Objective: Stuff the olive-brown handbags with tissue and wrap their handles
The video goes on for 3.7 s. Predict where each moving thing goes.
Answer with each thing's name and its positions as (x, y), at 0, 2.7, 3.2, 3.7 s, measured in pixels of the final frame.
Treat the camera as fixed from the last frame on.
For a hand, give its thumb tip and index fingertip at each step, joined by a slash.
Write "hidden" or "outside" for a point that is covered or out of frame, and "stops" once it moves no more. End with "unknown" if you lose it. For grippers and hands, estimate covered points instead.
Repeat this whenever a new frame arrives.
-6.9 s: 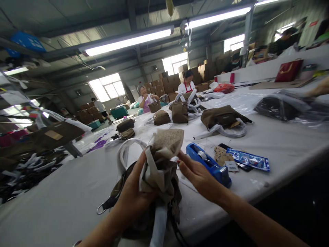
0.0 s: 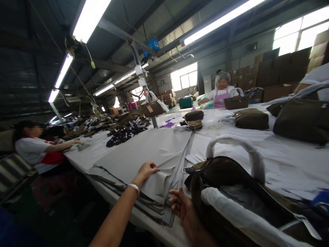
olive-brown handbag with wrapped handles: (247, 204) hidden (227, 230) outside
grey tissue paper sheet: (144, 156) hidden hidden (208, 193)
left hand: (158, 167)/(156, 167) (146, 200)/(156, 198) (251, 242)/(256, 241) outside

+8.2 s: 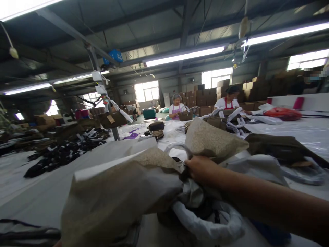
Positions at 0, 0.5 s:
olive-brown handbag with wrapped handles: (193, 220) (186, 216)
grey tissue paper sheet: (186, 175) (179, 176)

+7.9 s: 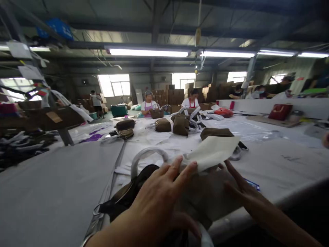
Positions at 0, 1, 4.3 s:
olive-brown handbag with wrapped handles: (135, 196) (135, 196) (178, 193)
grey tissue paper sheet: (206, 175) (178, 186) hidden
left hand: (196, 238)/(193, 163) (153, 208)/(171, 204) unknown
right hand: (219, 178)/(217, 161) (189, 208)/(182, 205) (187, 173)/(182, 180)

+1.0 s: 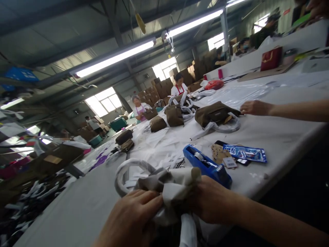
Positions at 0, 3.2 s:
olive-brown handbag with wrapped handles: (164, 232) (173, 192)
right hand: (186, 206)/(179, 205) (178, 170)/(176, 178)

